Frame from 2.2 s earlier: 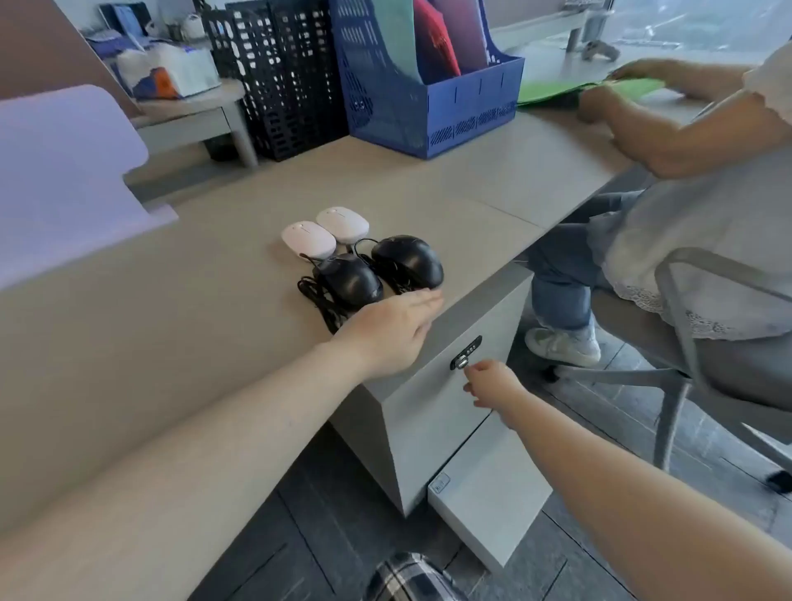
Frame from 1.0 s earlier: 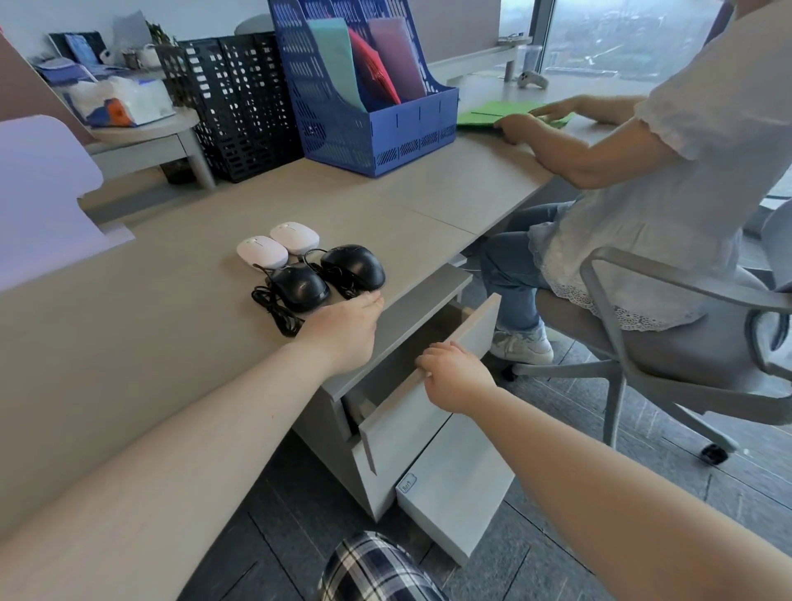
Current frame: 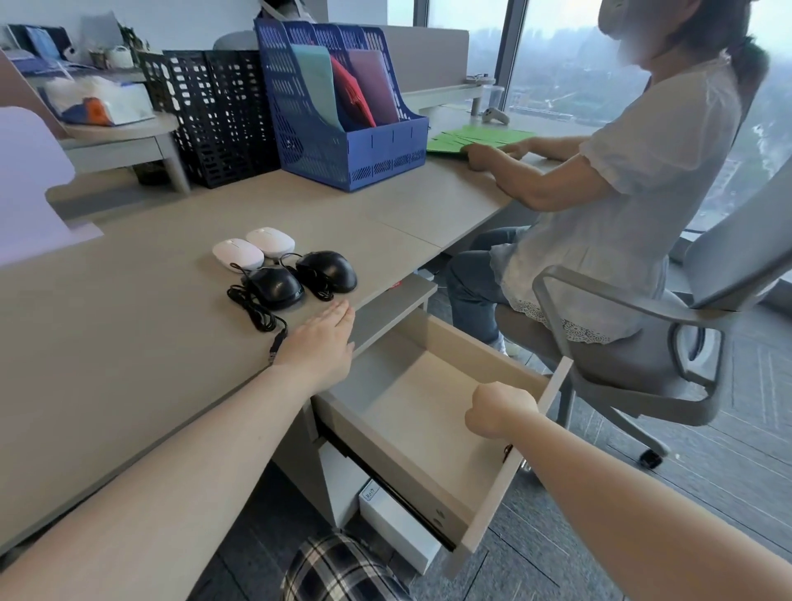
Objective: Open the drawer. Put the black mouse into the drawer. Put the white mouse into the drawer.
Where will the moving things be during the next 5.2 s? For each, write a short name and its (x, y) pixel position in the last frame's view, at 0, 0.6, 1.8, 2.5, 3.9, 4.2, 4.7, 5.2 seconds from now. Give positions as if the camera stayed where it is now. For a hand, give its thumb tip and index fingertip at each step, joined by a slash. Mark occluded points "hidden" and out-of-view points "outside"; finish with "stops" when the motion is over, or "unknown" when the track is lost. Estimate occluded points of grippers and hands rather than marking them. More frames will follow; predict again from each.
black wired mouse: (273, 288) (278, 280) (358, 285) (402, 360) (375, 372) (368, 366) (373, 381) (373, 381)
black wired mouse: (327, 273) (327, 273) (399, 279) (433, 351) (395, 359) (397, 356) (405, 359) (405, 359)
left hand: (353, 335)/(350, 297) (300, 282)/(257, 264) (381, 299)/(357, 275) (429, 365)/(395, 347) (388, 387)/(364, 365) (396, 373)/(370, 361) (350, 289)/(345, 295) (270, 265)/(229, 247)
right hand: (479, 410)/(485, 419) (354, 280)/(363, 260) (396, 296)/(403, 261) (429, 368)/(431, 337) (403, 370)/(394, 348) (407, 360)/(404, 344) (408, 298)/(416, 315) (296, 253)/(304, 233)

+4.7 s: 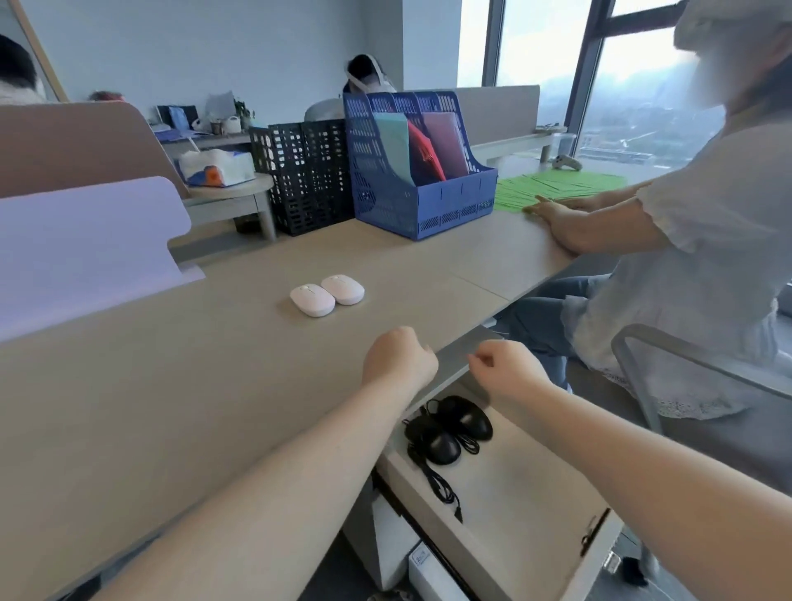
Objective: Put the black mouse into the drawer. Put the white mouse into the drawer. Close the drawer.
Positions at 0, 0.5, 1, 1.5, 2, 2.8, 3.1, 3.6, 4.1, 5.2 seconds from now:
light wooden drawer: (514, 493) (514, 493) (514, 493) (514, 493) (514, 493) (514, 493) (514, 493) (514, 493) (514, 493) (449, 436)
white wireless mouse: (312, 300) (312, 300) (320, 298) (381, 319) (516, 465) (498, 497) (497, 493) (493, 487) (490, 503) hidden
white wireless mouse: (343, 289) (343, 289) (341, 283) (410, 308) (533, 403) (504, 461) (500, 461) (501, 458) (514, 472) hidden
left hand: (416, 343)/(411, 348) (340, 313)/(306, 293) (347, 308)/(307, 275) (412, 335)/(357, 300) (535, 468)/(483, 431) (526, 513)/(472, 460) (521, 517)/(471, 458) (521, 510)/(465, 450) (492, 420)/(477, 416) (386, 321)/(370, 306)
right hand: (474, 355)/(482, 372) (366, 302)/(374, 283) (339, 293)/(351, 270) (410, 322)/(426, 303) (533, 424)/(544, 390) (512, 482)/(515, 455) (511, 493)/(513, 461) (508, 487)/(514, 452) (590, 459)/(583, 423) (495, 410)/(494, 397)

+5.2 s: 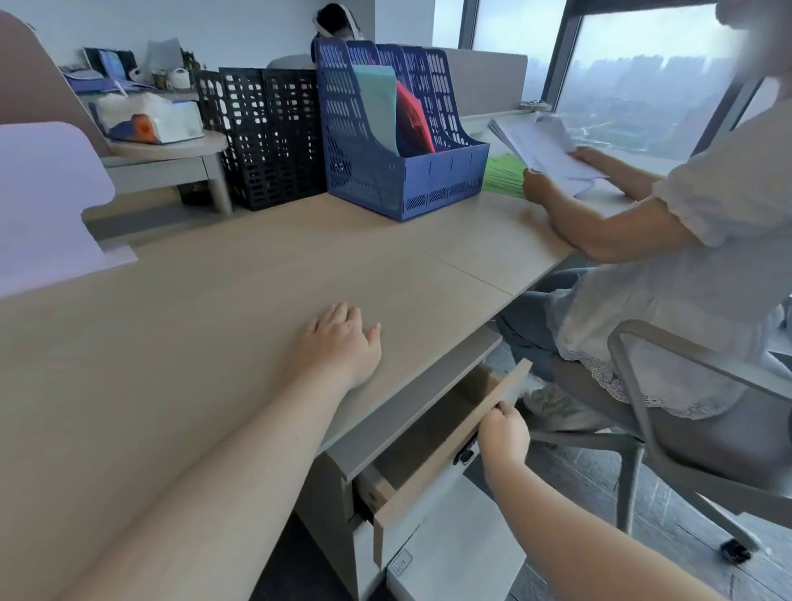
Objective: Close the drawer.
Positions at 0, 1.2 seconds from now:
light wooden drawer: (448, 459) (422, 434)
right hand: (497, 422)/(493, 405) (460, 415)/(449, 403)

